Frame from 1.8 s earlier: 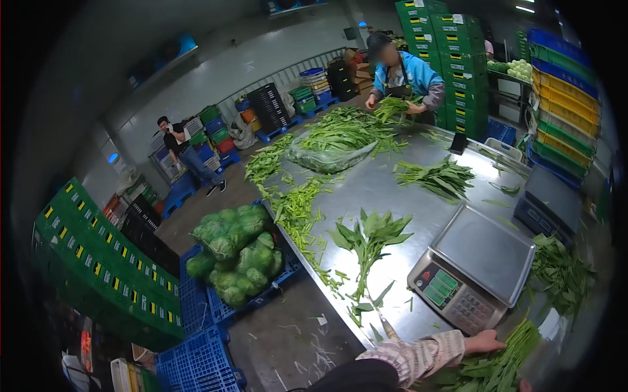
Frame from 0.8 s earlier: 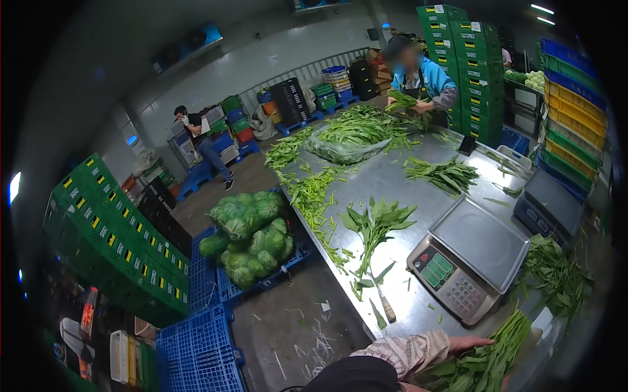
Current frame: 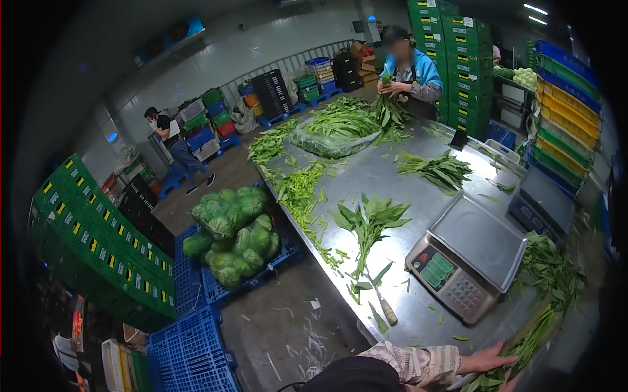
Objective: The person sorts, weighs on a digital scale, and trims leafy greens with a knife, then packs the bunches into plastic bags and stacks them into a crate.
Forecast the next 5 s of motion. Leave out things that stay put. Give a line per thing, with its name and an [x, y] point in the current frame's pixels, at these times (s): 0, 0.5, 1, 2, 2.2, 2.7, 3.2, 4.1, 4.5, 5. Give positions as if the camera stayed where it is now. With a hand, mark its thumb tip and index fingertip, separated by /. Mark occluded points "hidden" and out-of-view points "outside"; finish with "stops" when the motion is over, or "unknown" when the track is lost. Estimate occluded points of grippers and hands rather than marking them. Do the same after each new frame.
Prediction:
bunch of leafy greens: [515, 358] [505, 356] [506, 355] outside outside outside outside outside outside [463, 385]
translucent tan wrapping sheet: [523, 338] [510, 339] [511, 341] outside outside outside outside outside [447, 378] [458, 366]
clear plastic bag: hidden hidden hidden [516, 347] [523, 345] [532, 342] [531, 345] [530, 353] [511, 355] [510, 355]
left hand: [513, 356]/[505, 340] [493, 370]/[491, 346] [489, 374]/[494, 345] [487, 378]/[505, 362] [492, 371]/[507, 362] [499, 364]/[501, 361] [499, 363]/[501, 361] [485, 383]/[495, 380] [470, 358]/[473, 355] [442, 364]/[465, 362]
right hand: [513, 365]/[523, 356] [497, 361]/[510, 351] [492, 362]/[507, 352] outside outside outside outside outside outside outside/[481, 391]

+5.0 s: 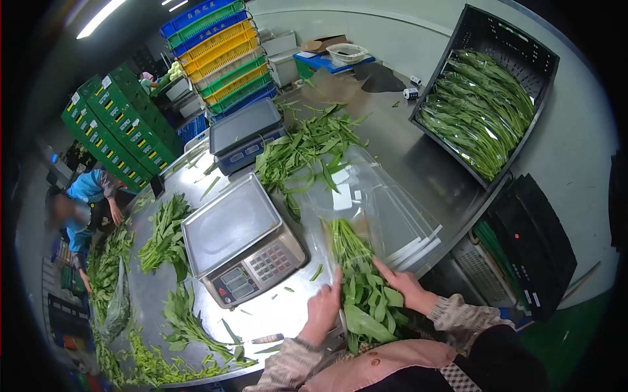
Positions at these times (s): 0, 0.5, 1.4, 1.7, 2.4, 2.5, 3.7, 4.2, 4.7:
bunch of leafy greens: [363, 284] [332, 181] [379, 242] [391, 239] [381, 160] [410, 168] [385, 279] stops
translucent tan wrapping sheet: [357, 265] [321, 202] [358, 223] [386, 59] [364, 120] stops
clear plastic bag: [348, 230] [337, 219] [371, 240] [384, 235] [371, 162] [409, 183] [390, 292] [388, 290] [383, 284]
left hand: [332, 303]/[338, 279] [277, 224]/[230, 164] [340, 237]/[341, 233] [336, 218]/[330, 212] [287, 137]/[279, 136] [323, 227]/[315, 220] [377, 368]/[380, 364] [373, 355]/[385, 342] [348, 330]/[360, 334]
right hand: [385, 296]/[378, 266] [397, 168]/[370, 128] [371, 211]/[384, 187] outside [434, 117]/[436, 112] [485, 173]/[489, 169] [399, 368]/[400, 363] [445, 318]/[437, 310] [433, 298]/[435, 298]

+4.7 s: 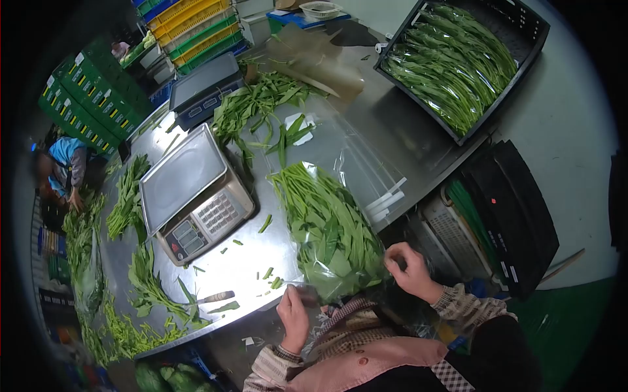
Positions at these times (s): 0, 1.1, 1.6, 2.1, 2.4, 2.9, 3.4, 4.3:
bunch of leafy greens: [326, 230] [356, 181] [423, 79] [450, 34] [458, 19] hidden hidden hidden
clear plastic bag: [328, 235] [357, 178] [423, 78] [450, 34] [458, 19] hidden hidden hidden
small bunch of leafy greens: [150, 284] [150, 284] [150, 284] [150, 284] [150, 284] [150, 284] [146, 286] [136, 227]
wooden-handled knife: [210, 299] [210, 299] [210, 299] [210, 299] [210, 299] [210, 299] [210, 299] [177, 303]
left hand: [290, 287]/[306, 293] [389, 197]/[392, 208] unknown
right hand: [388, 256]/[391, 255] [338, 242]/[365, 198] unknown

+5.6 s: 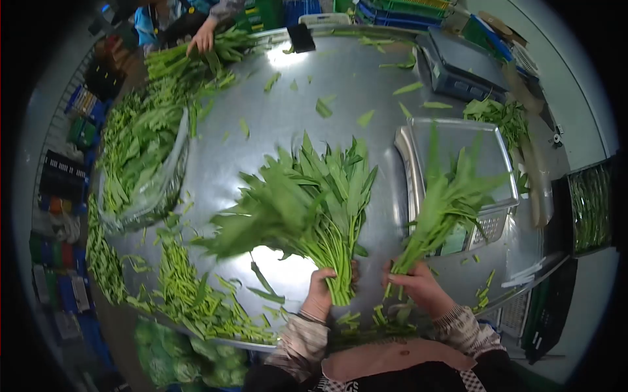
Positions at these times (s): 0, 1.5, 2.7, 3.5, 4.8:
translucent tan wrapping sheet: [537, 181] [537, 181] [537, 181] [545, 185] [568, 225]
small bunch of leafy greens: [442, 211] [387, 218] hidden hidden hidden
large bunch of leafy greens: [309, 211] [321, 236] [450, 119] [468, 158] [477, 157]
left hand: [334, 271]/[349, 255] [356, 298]/[359, 281] [488, 236]/[483, 192] [427, 251]/[415, 240] [476, 216]/[474, 208]
right hand: [391, 276]/[389, 271] [356, 267]/[368, 257] [507, 200]/[496, 170] [532, 204]/[549, 193] [499, 187]/[497, 187]

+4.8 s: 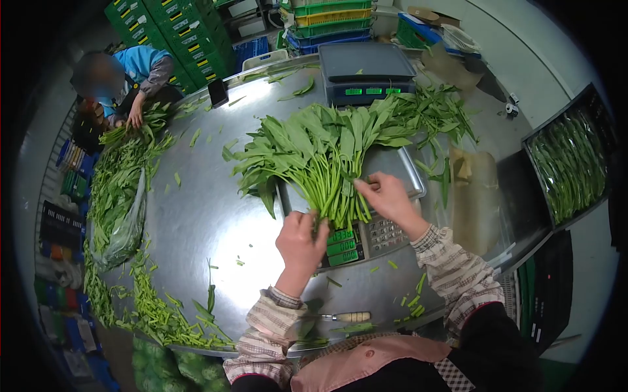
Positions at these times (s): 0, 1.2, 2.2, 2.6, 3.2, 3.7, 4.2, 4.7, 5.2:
large bunch of leafy greens: [319, 162] [330, 151] [325, 164] [324, 157] [321, 167] [321, 167] [360, 165] [448, 143] [381, 158]
left hand: [321, 221]/[314, 213] [352, 160]/[351, 144] [310, 209]/[303, 203] [314, 209]/[306, 211] [217, 291]/[210, 288] [293, 187]/[293, 206] [380, 180]/[371, 173] [469, 178]/[456, 156] [383, 214]/[362, 201]
right hand: [355, 184]/[369, 184] [355, 199]/[360, 196] [430, 255]/[441, 249] [353, 236]/[354, 224] [401, 234]/[402, 226] [378, 172]/[378, 185] [383, 196]/[378, 193] [472, 195]/[454, 170] [398, 183]/[397, 180]

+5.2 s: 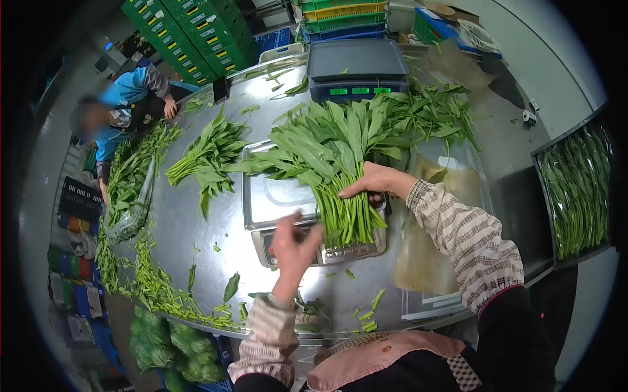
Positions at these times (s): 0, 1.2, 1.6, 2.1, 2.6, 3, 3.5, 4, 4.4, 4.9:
large bunch of leafy greens: [336, 167] [334, 166] [333, 165] [333, 162] [334, 170] [334, 170] [337, 164] [443, 133] [441, 237] [443, 234]
left hand: [322, 225]/[303, 210] [315, 222]/[313, 219] [306, 228]/[305, 221] [312, 213]/[305, 210] [209, 231]/[200, 223] [268, 207]/[269, 218] [326, 172]/[323, 186] [433, 188]/[438, 171] [417, 223]/[435, 210] [459, 238]/[466, 219]
right hand: [342, 195]/[347, 191] [356, 203]/[379, 188] [330, 227]/[324, 221] [335, 230]/[330, 224] [411, 232]/[410, 225] [398, 184]/[396, 193] [348, 172]/[354, 181] [461, 192]/[457, 164] [466, 220]/[456, 203] [455, 184]/[455, 178]

